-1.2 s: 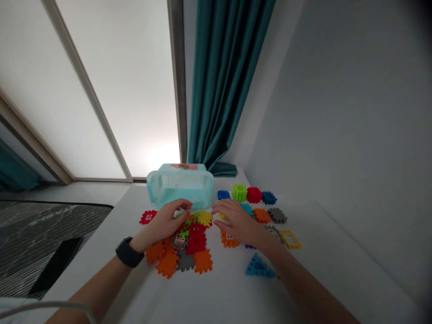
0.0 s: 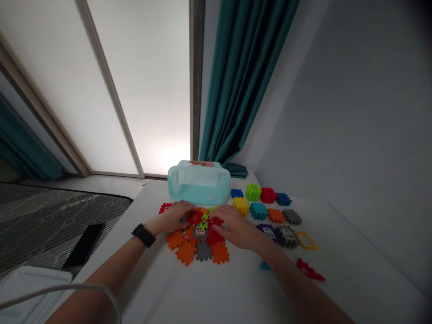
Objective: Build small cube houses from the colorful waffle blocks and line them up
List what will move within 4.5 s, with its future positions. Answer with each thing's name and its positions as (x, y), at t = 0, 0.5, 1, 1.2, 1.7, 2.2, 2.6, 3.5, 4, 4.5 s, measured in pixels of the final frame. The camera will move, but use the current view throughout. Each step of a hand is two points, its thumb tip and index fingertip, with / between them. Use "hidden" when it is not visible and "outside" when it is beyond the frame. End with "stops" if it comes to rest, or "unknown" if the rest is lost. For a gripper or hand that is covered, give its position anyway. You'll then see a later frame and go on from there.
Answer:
red waffle tile with window grid: (195, 217) (197, 211) (209, 221) (214, 228) (214, 237) (209, 227) (210, 228) (211, 230) (215, 237) (213, 236)
left hand: (189, 226)/(197, 216) (195, 221)/(200, 200) (207, 232)/(209, 210) (212, 242)/(212, 218) (210, 248)/(212, 227) (205, 234)/(203, 217) (207, 237)/(204, 220) (208, 239)/(206, 221) (210, 242)/(211, 240) (210, 236)/(209, 231)
right hand: (213, 226)/(209, 224) (217, 225)/(210, 217) (216, 226)/(216, 214) (221, 228)/(218, 221) (224, 235)/(221, 224) (219, 241)/(215, 227) (221, 239)/(217, 230) (221, 241)/(213, 233) (223, 240)/(217, 236) (219, 237)/(217, 227)

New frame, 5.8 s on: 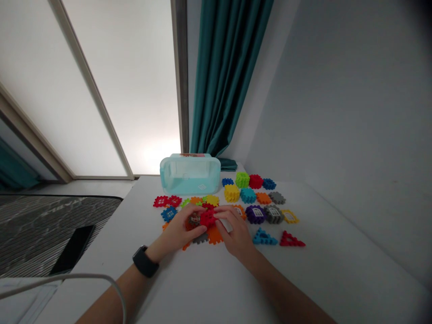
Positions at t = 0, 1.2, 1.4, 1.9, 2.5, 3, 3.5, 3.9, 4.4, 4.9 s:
red waffle tile with window grid: (208, 219) (208, 213) (208, 212) (220, 204) (241, 189) (260, 176) (258, 176) stops
left hand: (205, 226)/(206, 213) (203, 222)/(204, 208) (205, 222)/(206, 208) (218, 213)/(220, 199) (238, 197)/(242, 185) (247, 191)/(252, 185) (244, 195)/(250, 190) (242, 196)/(248, 191) (243, 197)/(248, 193) (244, 198)/(249, 194)
right hand: (218, 220)/(213, 220) (215, 223)/(210, 218) (216, 221)/(211, 215) (229, 212)/(224, 206) (250, 196)/(243, 189) (269, 185)/(263, 178) (266, 181)/(261, 175) (265, 182)/(260, 177) stops

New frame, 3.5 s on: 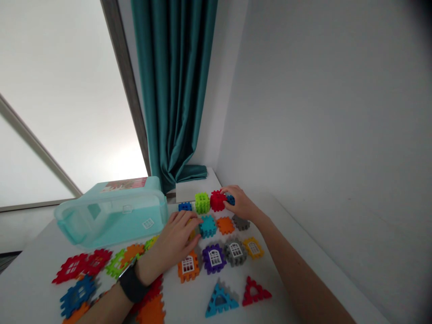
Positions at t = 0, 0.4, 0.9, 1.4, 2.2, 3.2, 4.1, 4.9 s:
red waffle tile with window grid: (97, 262) (97, 262) (97, 262) (97, 262) (97, 262) hidden (96, 261) (101, 270)
left hand: (196, 235)/(203, 225) (194, 236)/(201, 227) (195, 238)/(201, 230) (195, 239)/(202, 232) (193, 237)/(199, 229) (102, 266)/(113, 256) (89, 278)/(87, 272) (87, 297)/(86, 278)
right hand: (226, 203)/(220, 196) (226, 203)/(220, 198) (225, 203)/(220, 200) (224, 203)/(220, 201) (220, 205)/(215, 200) (138, 261)/(128, 261) (111, 294)/(98, 300) (118, 278)/(107, 269)

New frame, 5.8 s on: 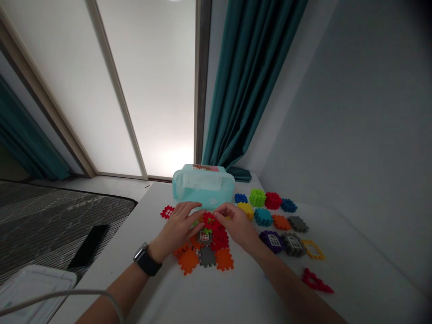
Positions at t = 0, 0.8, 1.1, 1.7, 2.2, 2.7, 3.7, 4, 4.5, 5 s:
left hand: (203, 224)/(207, 214) (199, 216)/(200, 220) (207, 231)/(201, 215) (199, 230)/(201, 211) (199, 233)/(203, 213) (199, 230)/(200, 214) (197, 227)/(198, 211) (196, 221)/(199, 221) (201, 221)/(196, 229) (200, 220)/(198, 228)
right hand: (213, 213)/(214, 214) (210, 222)/(207, 219) (212, 214)/(215, 218) (212, 230)/(205, 215) (212, 233)/(206, 214) (212, 229)/(208, 212) (217, 225)/(208, 220) (215, 226)/(208, 224) (211, 219)/(209, 222) (213, 221)/(210, 223)

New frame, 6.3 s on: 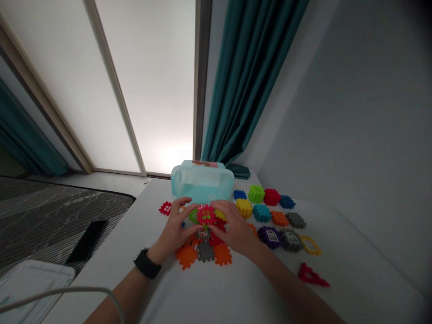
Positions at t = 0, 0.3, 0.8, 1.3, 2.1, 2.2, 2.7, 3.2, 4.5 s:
red waffle tile with window grid: (206, 214) (208, 215) (227, 217) (259, 207) (278, 192) (277, 192) (275, 192) stops
left hand: (201, 225)/(199, 207) (202, 225)/(201, 207) (222, 226)/(219, 209) (252, 216)/(252, 200) (264, 205)/(267, 201) (263, 205)/(266, 202) (261, 206)/(265, 202) (260, 206)/(264, 202) (251, 209)/(254, 205)
right hand: (211, 224)/(210, 207) (213, 225)/(209, 209) (232, 225)/(228, 211) (266, 216)/(262, 200) (284, 200)/(281, 190) (283, 198)/(280, 189) (279, 198)/(277, 193) (279, 199)/(278, 195) (264, 207)/(258, 204)

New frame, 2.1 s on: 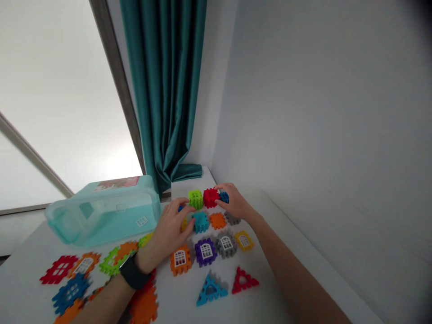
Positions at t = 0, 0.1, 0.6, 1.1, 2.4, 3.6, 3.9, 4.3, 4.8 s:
gray waffle tile with white window: (123, 283) (123, 283) (123, 283) (123, 283) (123, 283) (123, 283) (120, 282) (120, 278) (120, 273)
left hand: (192, 219)/(195, 212) (191, 220)/(195, 213) (189, 221)/(194, 214) (188, 221)/(193, 215) (175, 232)/(180, 225) (100, 304)/(106, 299) (90, 304)/(100, 300) (89, 299)/(100, 278) (91, 314)/(93, 278)
right hand: (217, 201)/(214, 191) (217, 198)/(214, 190) (215, 199)/(213, 194) (215, 200)/(214, 196) (190, 223)/(184, 221) (118, 301)/(109, 301) (115, 295)/(111, 295) (112, 292)/(114, 288) (113, 294)/(118, 273)

